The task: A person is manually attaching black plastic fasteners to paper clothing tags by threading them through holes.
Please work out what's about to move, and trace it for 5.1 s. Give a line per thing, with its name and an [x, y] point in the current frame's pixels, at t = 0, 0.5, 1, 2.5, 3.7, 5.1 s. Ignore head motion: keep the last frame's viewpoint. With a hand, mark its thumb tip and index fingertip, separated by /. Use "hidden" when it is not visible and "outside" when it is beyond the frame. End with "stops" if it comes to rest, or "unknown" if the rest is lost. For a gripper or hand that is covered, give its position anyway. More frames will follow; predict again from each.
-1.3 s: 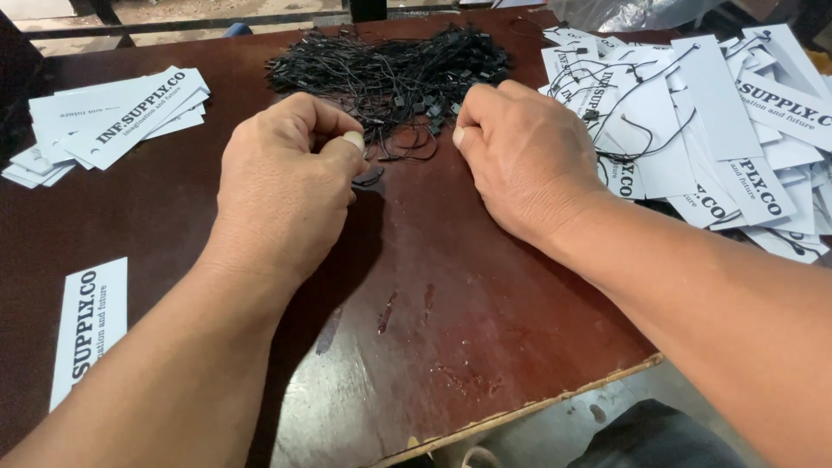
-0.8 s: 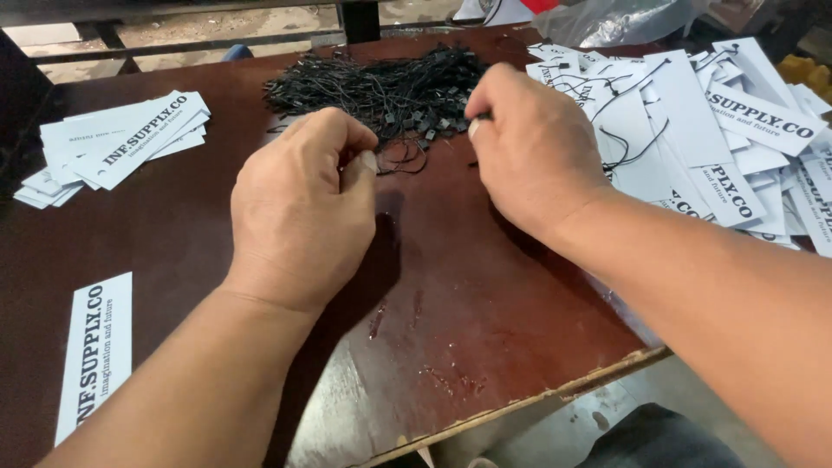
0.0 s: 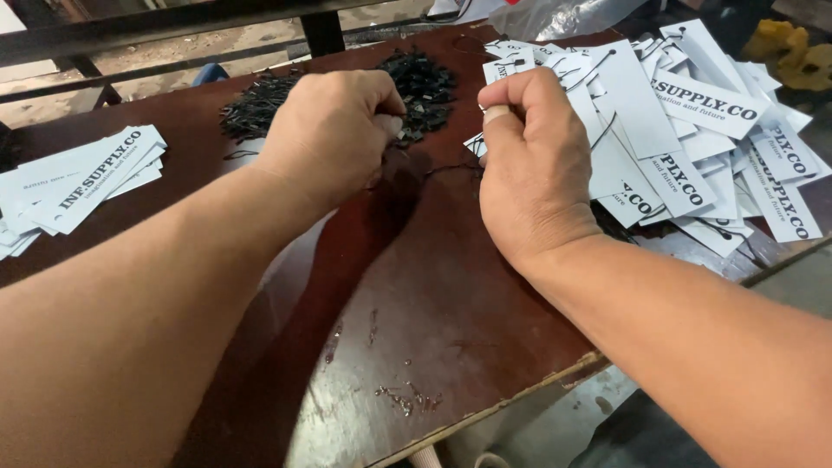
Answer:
black string fastener: hidden hidden hidden [451, 51] [385, 170] [401, 248]
left hand: [386, 120]/[396, 121] [341, 72]/[360, 76] [303, 69]/[324, 56] [424, 80]/[433, 87] [300, 116]/[326, 116] [377, 242]/[402, 195]
right hand: [502, 118]/[484, 110] [404, 190]/[384, 193] [495, 116]/[490, 99] [500, 26]/[496, 6] [513, 211]/[481, 202] [407, 268]/[405, 264]

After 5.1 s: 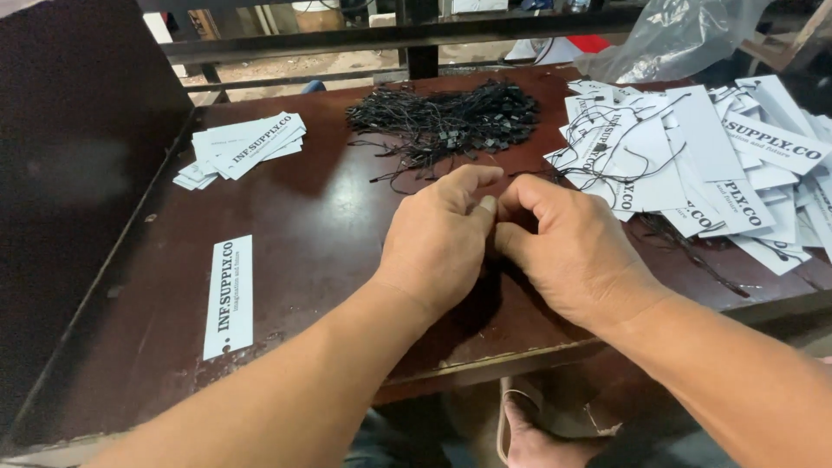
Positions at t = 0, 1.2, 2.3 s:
left hand: [480, 209]/[500, 181] [480, 178]/[485, 190] [246, 162]/[232, 178]

